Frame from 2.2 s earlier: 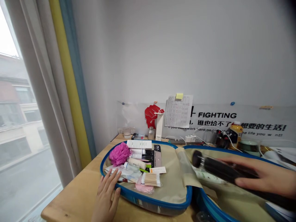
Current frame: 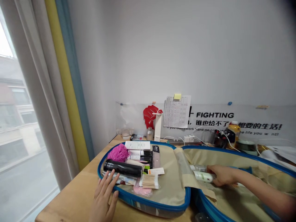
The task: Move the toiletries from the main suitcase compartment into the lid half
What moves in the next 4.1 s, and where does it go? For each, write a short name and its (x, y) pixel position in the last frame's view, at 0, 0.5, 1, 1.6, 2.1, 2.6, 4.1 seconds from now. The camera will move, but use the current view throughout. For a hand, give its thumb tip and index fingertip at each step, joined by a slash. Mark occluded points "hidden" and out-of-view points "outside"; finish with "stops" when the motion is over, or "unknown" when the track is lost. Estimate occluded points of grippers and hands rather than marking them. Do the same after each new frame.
white bottle with green label: (207, 178) (183, 144) (139, 156) (139, 161) stops
small clear bottle: (200, 168) (200, 168) (200, 168) (200, 168) (202, 173) (184, 141) (142, 155)
right hand: (213, 182)/(209, 177) (188, 148)/(184, 143) (140, 160)/(140, 154) (177, 147)/(182, 151) (211, 182)/(202, 175) (189, 148)/(184, 141) (254, 207)/(240, 203)

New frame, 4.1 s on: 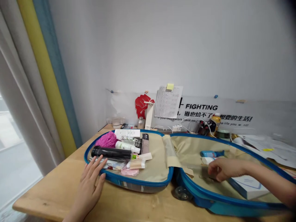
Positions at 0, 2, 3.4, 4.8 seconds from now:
metal nail clipper: (214, 179) (136, 143) stops
small blue bottle: (211, 154) hidden (208, 154) (147, 141)
right hand: (222, 179)/(212, 177) (185, 146)/(187, 147) (203, 155)/(204, 152) (148, 138)/(149, 133)

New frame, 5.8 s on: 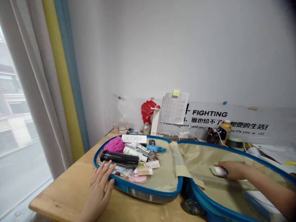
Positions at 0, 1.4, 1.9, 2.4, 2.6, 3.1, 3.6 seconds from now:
toothpaste tube: (225, 172) (143, 159) stops
blue and white box: (264, 205) hidden (267, 206) (228, 170) (212, 154) (165, 161) (159, 161)
right hand: (219, 167)/(220, 167) (161, 141)/(160, 143) (286, 212)/(253, 191) unknown

